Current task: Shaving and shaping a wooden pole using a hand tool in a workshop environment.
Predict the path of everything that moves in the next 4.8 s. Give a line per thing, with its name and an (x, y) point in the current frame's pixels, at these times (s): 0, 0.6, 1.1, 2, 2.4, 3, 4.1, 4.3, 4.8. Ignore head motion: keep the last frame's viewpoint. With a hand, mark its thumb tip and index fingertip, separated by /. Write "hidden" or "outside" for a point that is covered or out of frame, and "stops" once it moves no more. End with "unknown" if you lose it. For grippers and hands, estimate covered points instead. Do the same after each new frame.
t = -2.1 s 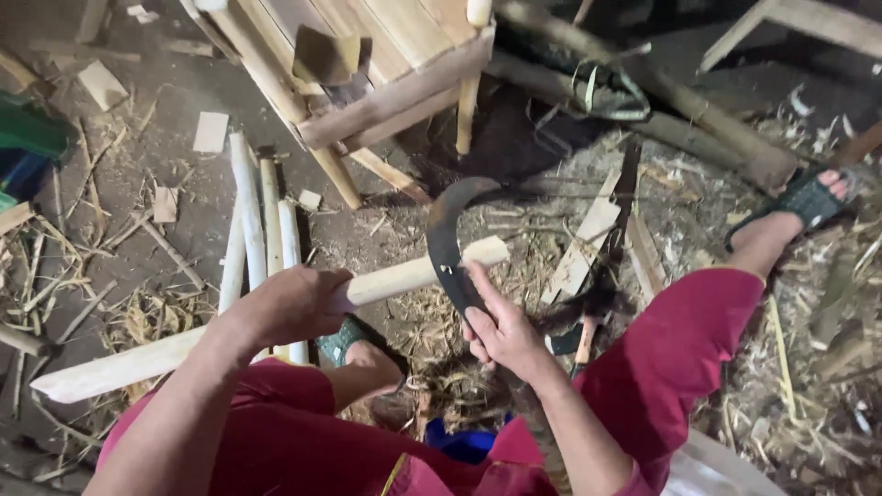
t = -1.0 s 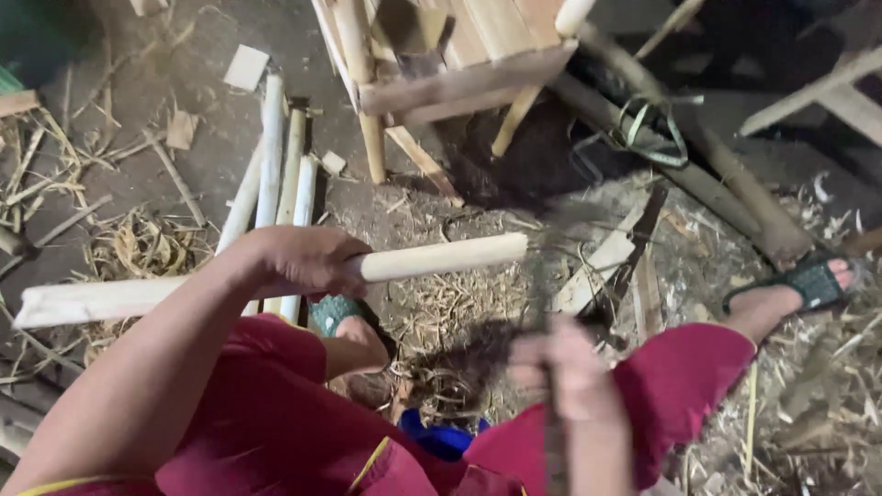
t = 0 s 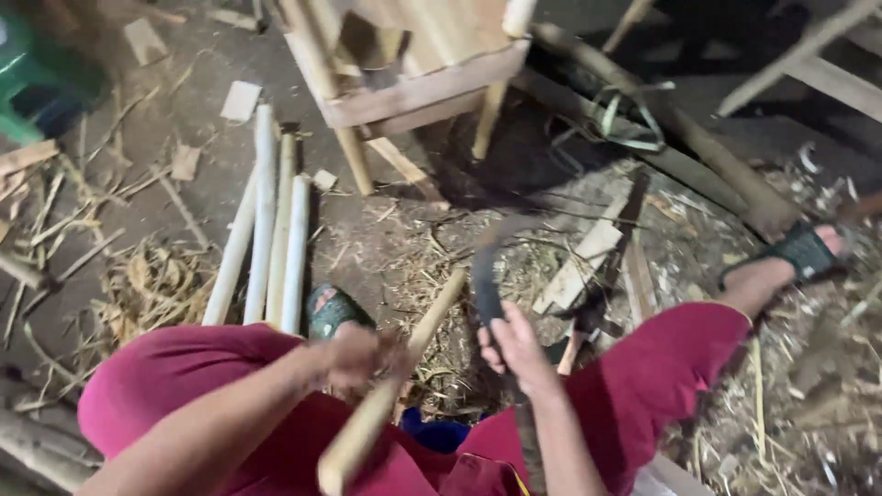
peeled wooden pole: (394, 379) (413, 382) (394, 371) (430, 310) (424, 300) (408, 306) (375, 309) (414, 311) (402, 299)
curved sickle knife: (500, 338) (456, 349) (517, 346) (480, 352) (587, 334) (521, 347) (563, 351) (424, 377) (539, 354)
left hand: (391, 347)/(402, 346) (460, 269)/(445, 286) (404, 395)/(403, 348) (396, 340)/(409, 312) (382, 339)/(408, 310) (372, 334)/(404, 311) (358, 333)/(390, 313) (381, 333)/(406, 321) (377, 326)/(402, 317)
right hand: (496, 320)/(495, 298) (455, 341)/(447, 323) (513, 316)/(510, 301) (480, 351)/(477, 342) (577, 298)/(575, 301) (504, 325)/(514, 287) (549, 326)/(546, 289) (426, 350)/(422, 307) (528, 337)/(519, 309)

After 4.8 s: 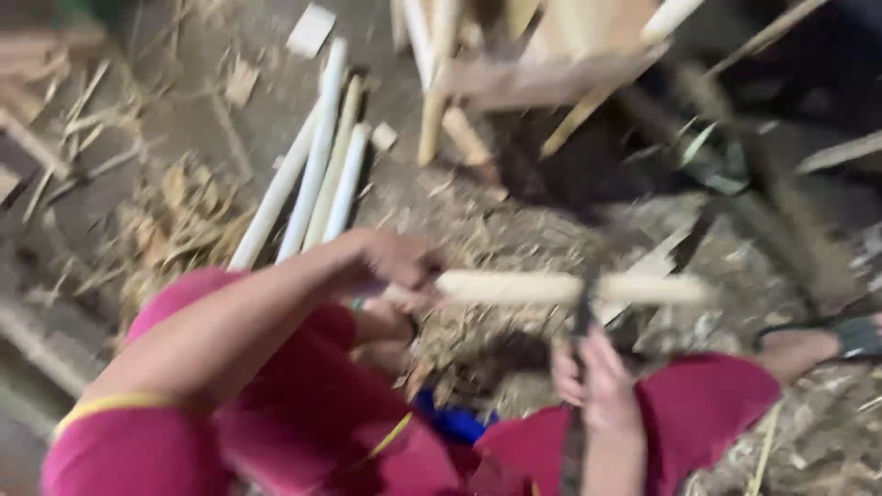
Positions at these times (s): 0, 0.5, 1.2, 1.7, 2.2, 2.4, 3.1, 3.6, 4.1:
peeled wooden pole: (455, 287) (414, 290) (417, 288) (412, 280) (398, 268) (388, 283) (420, 286) (418, 282) (416, 272)
curved sickle knife: (579, 372) (618, 373) (500, 366) (534, 374) (578, 368) (429, 372) (453, 348) (443, 353) (552, 360)
left hand: (426, 311)/(448, 305) (388, 304)/(422, 299) (386, 309)/(421, 294) (386, 294)/(407, 299) (361, 297)/(407, 278) (359, 315)/(392, 303) (395, 307)/(404, 305) (400, 302)/(412, 306) (377, 302)/(412, 281)
right hand: (572, 353)/(565, 322) (621, 350)/(616, 329) (504, 354)/(499, 306) (544, 354)/(534, 375) (567, 358)/(560, 346) (437, 378)/(432, 377) (460, 350)/(454, 336) (455, 359)/(450, 347) (550, 350)/(546, 362)

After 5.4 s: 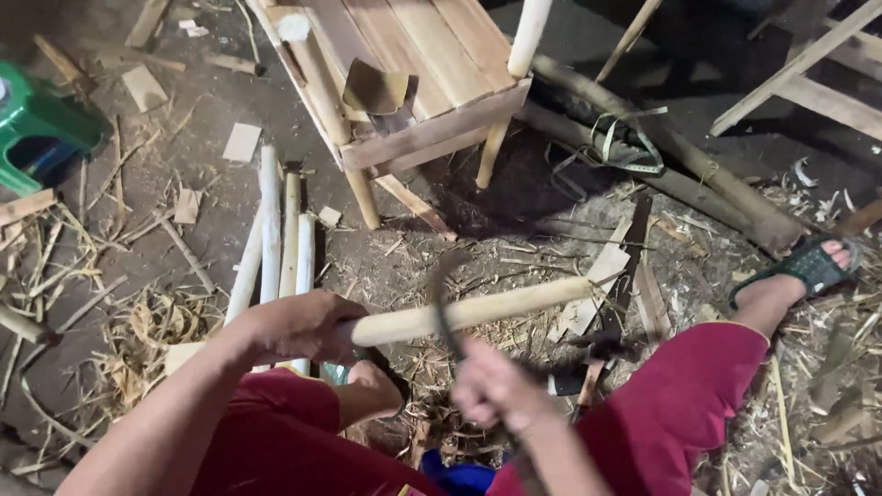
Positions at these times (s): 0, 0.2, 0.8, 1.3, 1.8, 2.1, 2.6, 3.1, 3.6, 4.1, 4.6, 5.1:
peeled wooden pole: (375, 328) (367, 327) (359, 334) (374, 332) (400, 333) (396, 332) (378, 347) (400, 348) (494, 306) (454, 334) (421, 343) (405, 352)
curved sickle knife: (466, 369) (573, 357) (594, 355) (465, 369) (417, 396) (505, 361) (434, 393) (509, 384) (498, 366) (531, 362) (520, 358) (500, 376)
left hand: (351, 359)/(369, 348) (341, 357)/(365, 341) (338, 365)/(375, 332) (350, 362)/(382, 340) (375, 364)/(391, 360) (363, 369)/(389, 349) (365, 377)/(388, 364) (384, 365)/(383, 366) (390, 385)/(403, 348) (348, 437)/(362, 384) (306, 462)/(314, 419) (264, 484)/(278, 430)
right hand: (460, 365)/(443, 325) (558, 329)/(543, 298) (581, 316)/(570, 290) (465, 365)/(451, 335) (426, 401)/(398, 365) (496, 350)/(472, 320) (434, 390)/(408, 356) (502, 342)/(500, 346) (489, 350)/(463, 329) (517, 332)/(492, 319) (509, 344)/(485, 322) (487, 368)/(469, 360)

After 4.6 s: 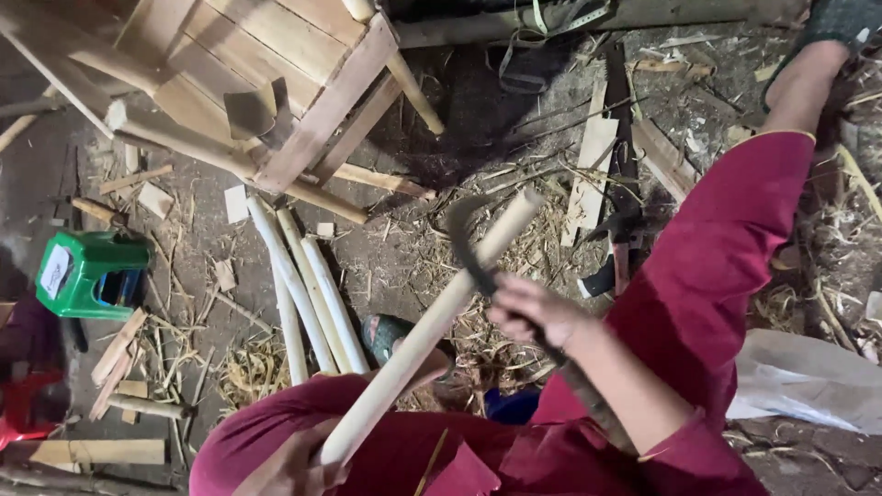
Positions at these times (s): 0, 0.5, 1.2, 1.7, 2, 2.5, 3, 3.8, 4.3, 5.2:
peeled wooden pole: (427, 331) (425, 343) (421, 323) (421, 320) (429, 305) (437, 304) (432, 310) (359, 294) (377, 309) (362, 307)
curved sickle knife: (510, 310) (493, 337) (473, 342) (477, 336) (422, 392) (508, 299) (458, 355) (558, 330) (463, 345) (498, 335)
left hand: (349, 472)/(357, 432) outside/(337, 449) (354, 446)/(368, 406) (357, 446)/(359, 404) (365, 438)/(358, 382) (359, 408)/(380, 366) (357, 437)/(370, 398) (322, 340)/(310, 309) (299, 327)/(289, 325) (331, 324)/(283, 309)
right hand: (488, 302)/(465, 290) (472, 336)/(457, 333) (464, 351)/(428, 320) (468, 337)/(447, 310) (424, 399)/(408, 335) (490, 303)/(473, 263) (451, 349)/(436, 341) (526, 302)/(531, 309) (455, 357)/(451, 346) (503, 357)/(502, 354)

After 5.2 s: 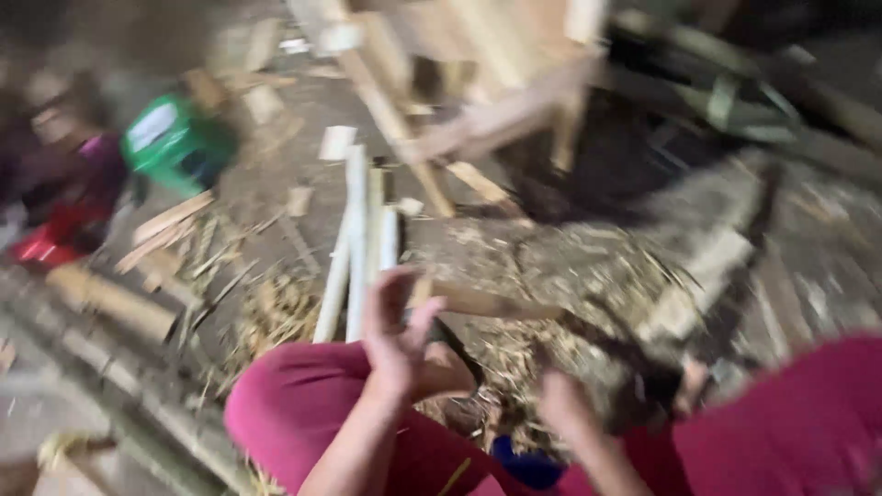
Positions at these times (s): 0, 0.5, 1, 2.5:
peeled wooden pole: (482, 303) (445, 340) (458, 340) (467, 321)
curved sickle knife: (549, 372) (564, 334) (621, 343) (517, 379)
left hand: (444, 305)/(409, 269) (444, 316)/(412, 291) (455, 323)/(446, 306) (390, 307)/(395, 273)
right hand: (545, 395)/(544, 391) (574, 366)/(571, 321) (611, 382)/(615, 383) (530, 404)/(526, 364)

